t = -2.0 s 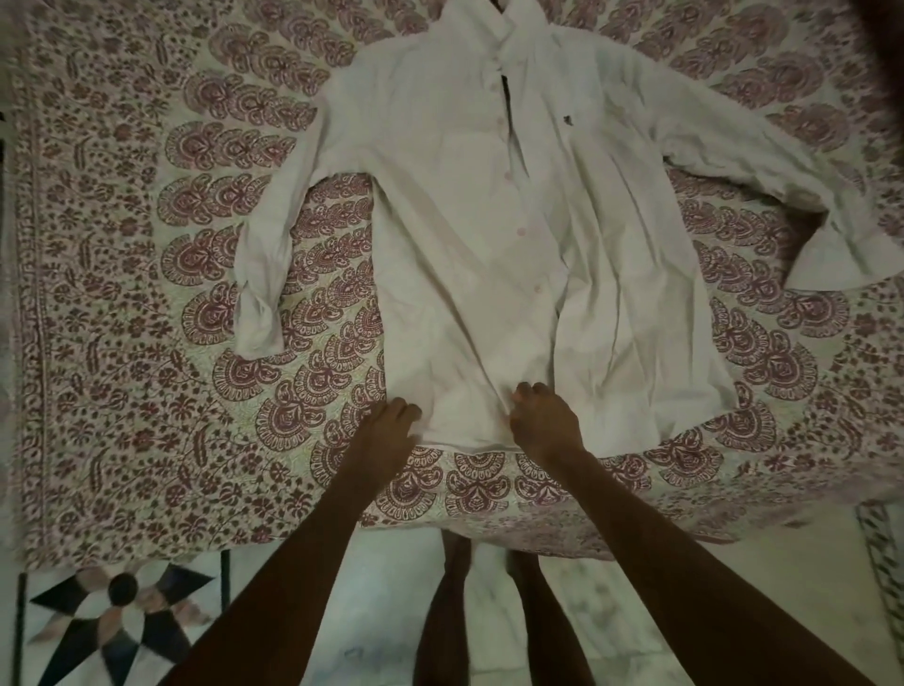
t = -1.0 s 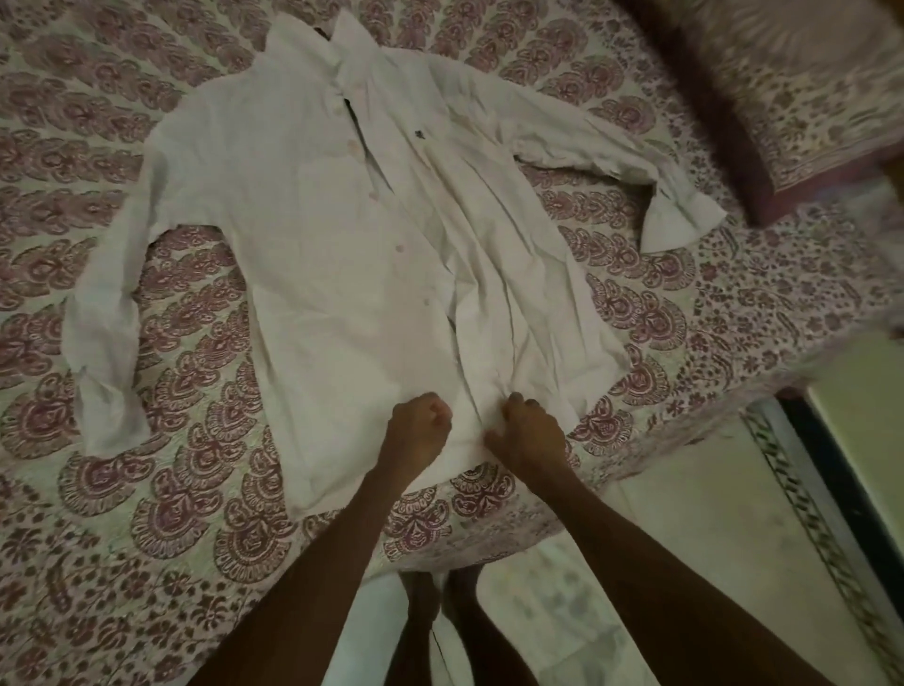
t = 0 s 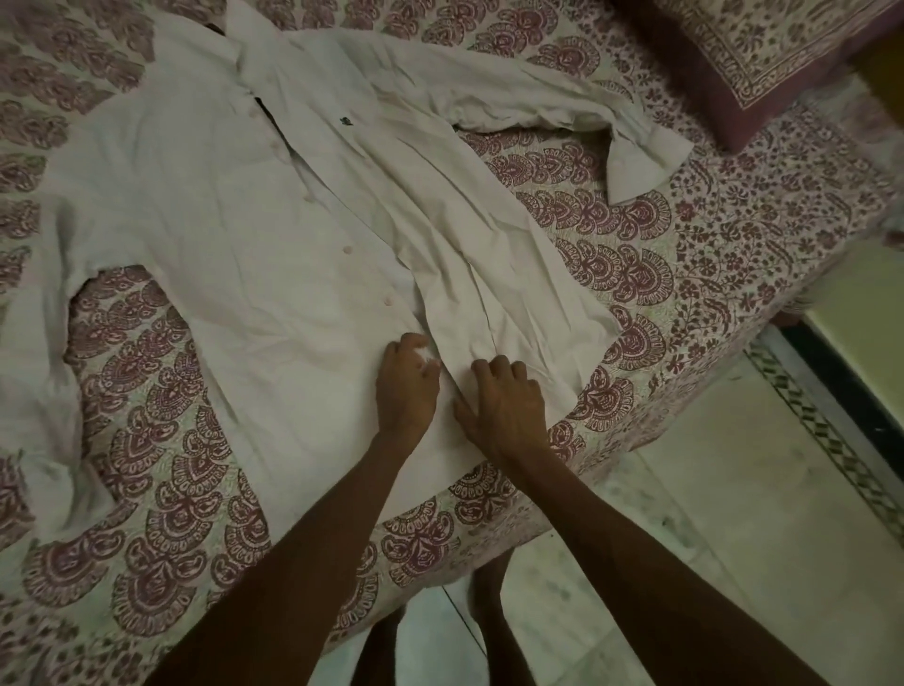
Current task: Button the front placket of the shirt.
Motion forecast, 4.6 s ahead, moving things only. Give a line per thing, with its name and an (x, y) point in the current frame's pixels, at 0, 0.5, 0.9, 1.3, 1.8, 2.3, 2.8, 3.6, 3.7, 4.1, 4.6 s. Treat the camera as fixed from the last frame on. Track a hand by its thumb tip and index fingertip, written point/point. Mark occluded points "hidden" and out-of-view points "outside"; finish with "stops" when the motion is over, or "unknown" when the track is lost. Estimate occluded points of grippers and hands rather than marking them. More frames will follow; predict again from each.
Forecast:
left hand: (433, 361)/(426, 345) (426, 364)/(428, 361) (428, 366)/(425, 358) (427, 362)/(428, 356) (431, 360)/(429, 354) (433, 359)/(430, 354) (432, 359)/(431, 354) (435, 350)/(424, 362) (432, 354)/(420, 363) (424, 358)/(419, 358) (423, 364)/(414, 350)
right hand: (460, 398)/(482, 380) (463, 358)/(462, 359) (450, 354)/(448, 346) (496, 322)/(484, 320) (442, 358)/(444, 348) (448, 360)/(447, 347) (448, 357)/(445, 344) (430, 363)/(448, 346) (427, 367)/(450, 348) (429, 364)/(448, 351) (435, 358)/(440, 344)

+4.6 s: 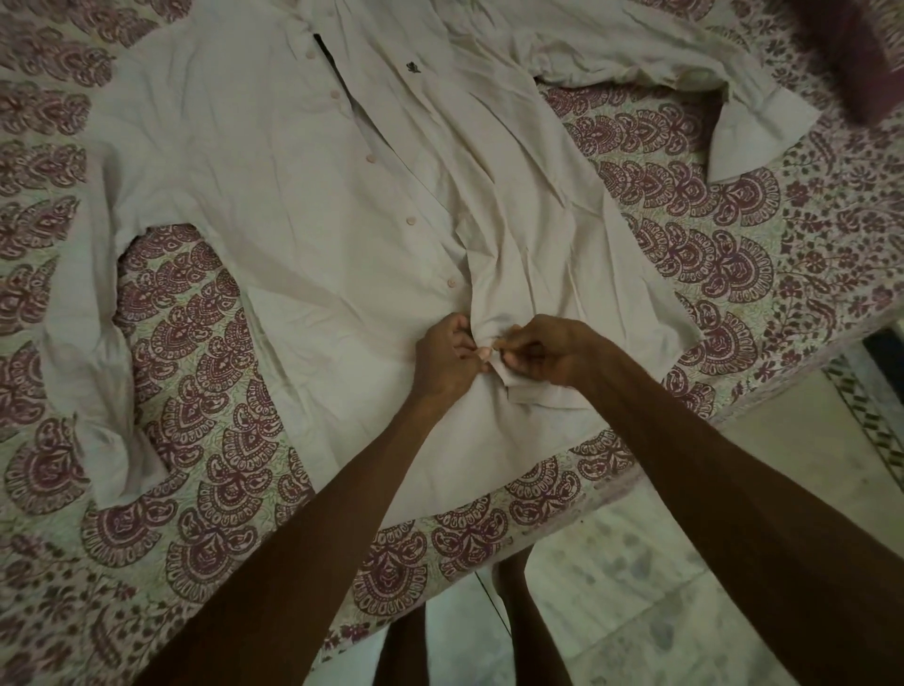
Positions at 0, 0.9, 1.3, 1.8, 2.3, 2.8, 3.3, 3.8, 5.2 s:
left hand: (486, 354)/(477, 338) (497, 350)/(486, 348) (439, 307)/(467, 273) (482, 244)/(476, 256) (447, 250)/(440, 254) (460, 284)/(450, 274) (445, 284)/(451, 283) (449, 284)/(453, 275) (466, 276)/(455, 286)
right hand: (500, 349)/(507, 334) (563, 445)/(550, 441) (566, 327)/(555, 299) (659, 250)/(655, 259) (484, 255)/(489, 265) (502, 265)/(499, 263) (474, 292)/(475, 269) (466, 278)/(463, 269) (462, 285)/(474, 278)

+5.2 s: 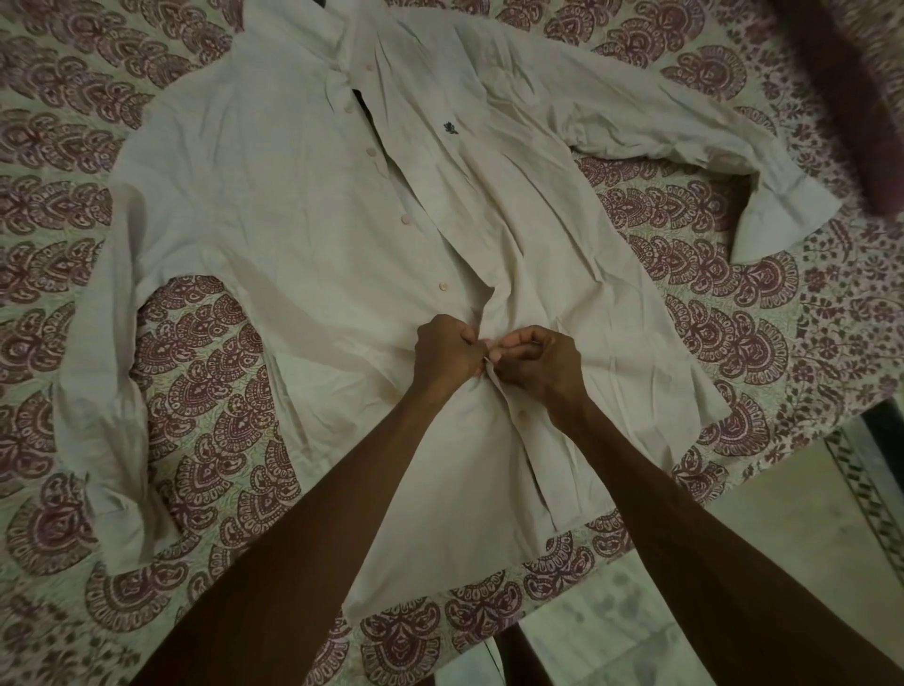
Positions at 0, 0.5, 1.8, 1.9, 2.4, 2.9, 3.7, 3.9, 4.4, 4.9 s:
left hand: (494, 346)/(482, 357) (479, 349)/(474, 335) (481, 347)/(459, 339) (474, 336)/(461, 337) (451, 285)/(449, 281) (439, 274)/(444, 277) (445, 280)/(452, 273) stops
right hand: (491, 358)/(502, 351) (486, 354)/(506, 348) (547, 311)/(548, 292) (584, 292)/(603, 267) (465, 260)/(472, 263) (482, 263)/(472, 262) (459, 281)/(462, 275) (455, 276)/(463, 271) (460, 276)/(469, 267) (465, 275)/(469, 267)

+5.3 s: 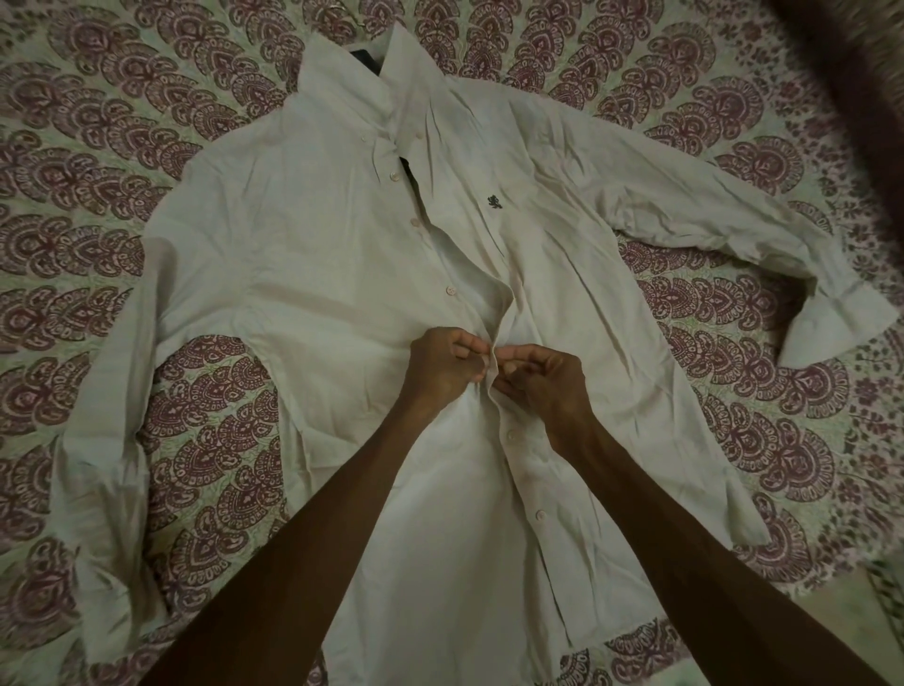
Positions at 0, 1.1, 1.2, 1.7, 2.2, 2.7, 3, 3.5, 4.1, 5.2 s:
left hand: (484, 365)/(486, 353) (479, 351)/(475, 357) (482, 352)/(476, 356) (484, 365)/(474, 349) (482, 361)/(461, 336) (489, 365)/(463, 336) (443, 333)/(462, 325) (472, 324)/(467, 321) (454, 281)/(444, 279) (444, 289)/(450, 277)
right hand: (505, 369)/(499, 359) (477, 363)/(507, 345) (480, 363)/(508, 347) (496, 359)/(517, 348) (501, 361)/(517, 355) (501, 360)/(505, 359) (476, 303)/(495, 294) (501, 318)/(495, 320) (498, 275)/(504, 260) (476, 267)/(473, 268)

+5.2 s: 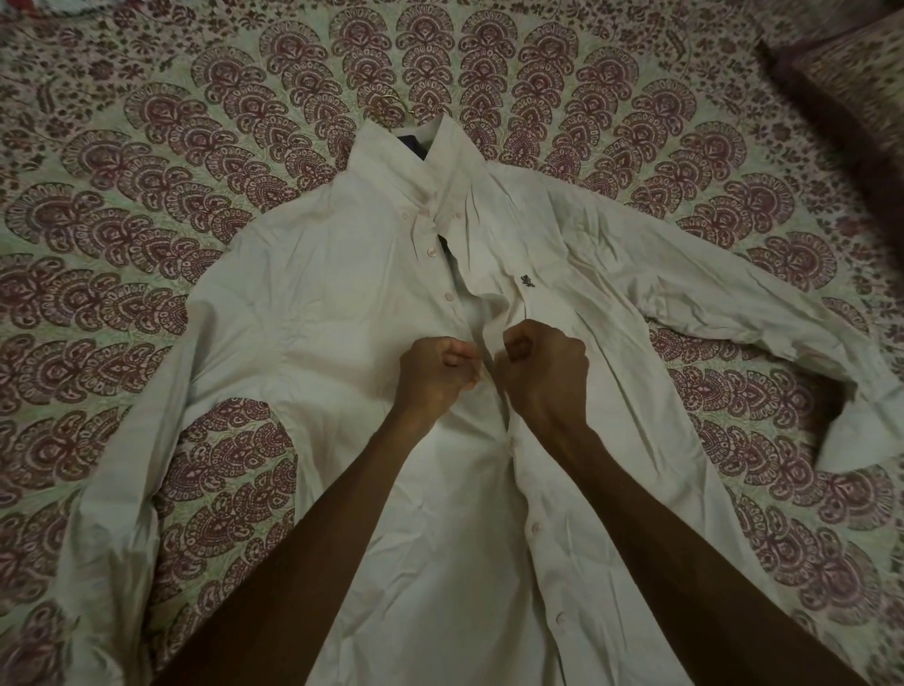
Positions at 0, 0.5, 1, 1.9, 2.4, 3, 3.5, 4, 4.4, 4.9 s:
left hand: (474, 369)/(480, 358) (482, 372)/(460, 353) (474, 372)/(464, 356) (475, 368)/(463, 355) (482, 372)/(468, 359) (479, 367)/(467, 369) (479, 377)/(472, 362) (481, 364)/(449, 333) (479, 371)/(452, 348) (475, 370)/(450, 344)
right hand: (508, 353)/(505, 354) (489, 377)/(490, 364) (489, 377)/(495, 369) (494, 375)/(493, 362) (495, 374)/(492, 365) (472, 376)/(500, 354) (476, 378)/(499, 363) (479, 372)/(511, 347) (485, 370)/(504, 350) (492, 369)/(491, 357)

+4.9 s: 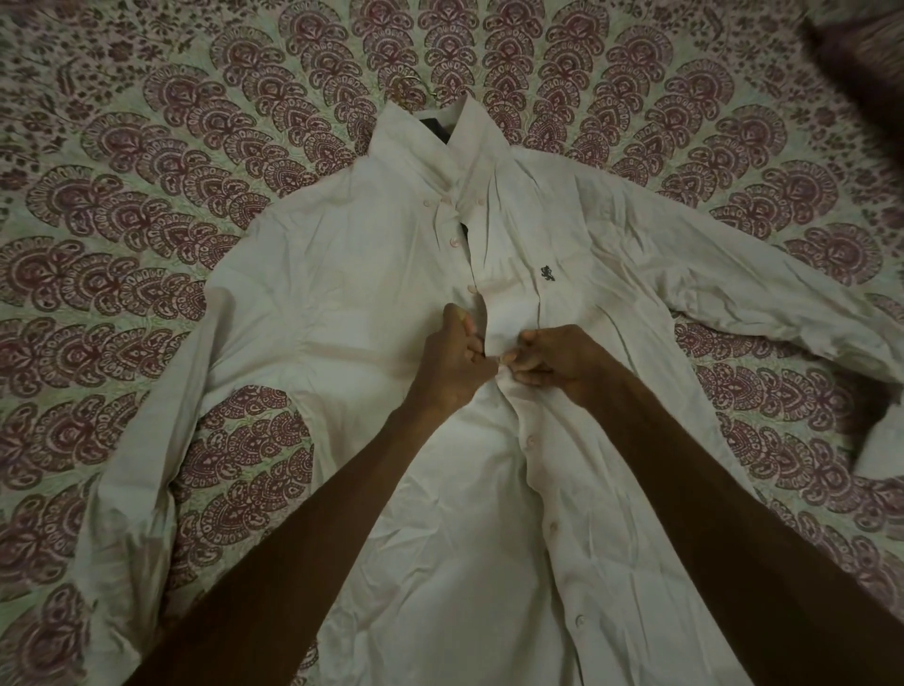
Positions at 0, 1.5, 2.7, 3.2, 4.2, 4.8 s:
white button-up shirt: (503, 433) (495, 370) stops
left hand: (496, 362)/(471, 334) (473, 275)/(467, 286) (482, 287)/(479, 276) (482, 287)/(479, 278) (476, 273)/(475, 280) (472, 279)/(466, 278)
right hand: (513, 362)/(513, 349) (510, 271)/(511, 274) (486, 277)/(486, 265) (490, 276)/(494, 266) (478, 285)/(489, 274) (469, 295)/(499, 270)

